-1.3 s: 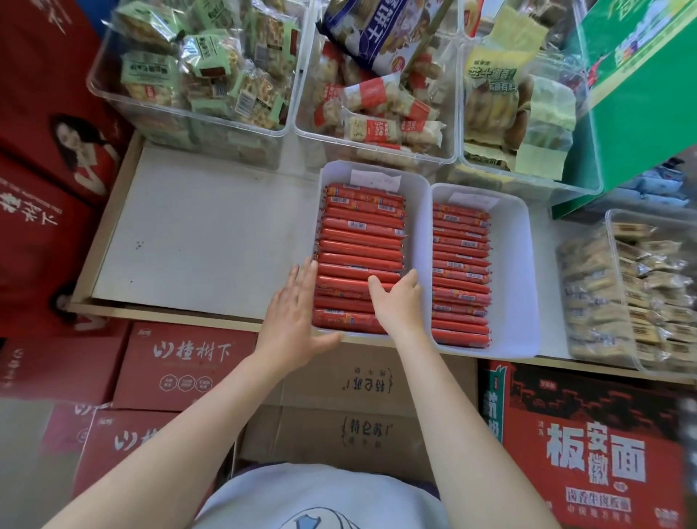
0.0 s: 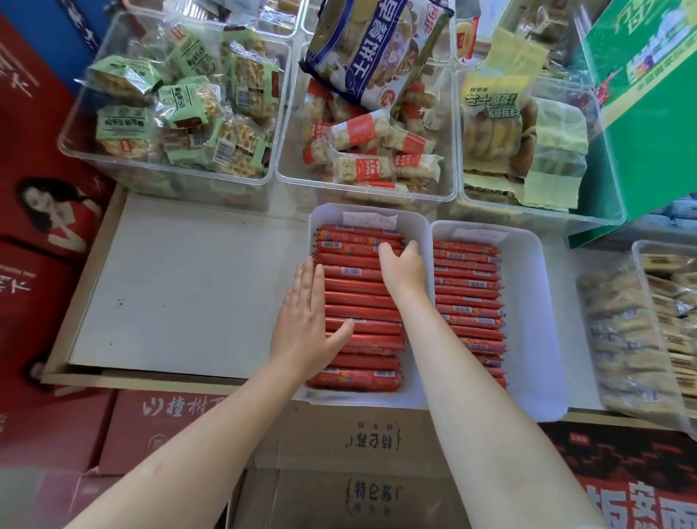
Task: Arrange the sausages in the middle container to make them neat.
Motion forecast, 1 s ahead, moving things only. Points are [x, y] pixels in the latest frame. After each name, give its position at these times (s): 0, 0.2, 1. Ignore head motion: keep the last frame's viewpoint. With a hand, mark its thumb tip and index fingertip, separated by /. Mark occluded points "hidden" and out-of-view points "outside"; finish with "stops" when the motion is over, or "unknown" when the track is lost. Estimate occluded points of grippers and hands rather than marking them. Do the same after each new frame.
left hand: [352, 315]/[313, 262] [355, 316]/[315, 262] [336, 306]/[311, 264]
right hand: [386, 243]/[407, 241] [380, 236]/[397, 238] [339, 314]/[373, 276]

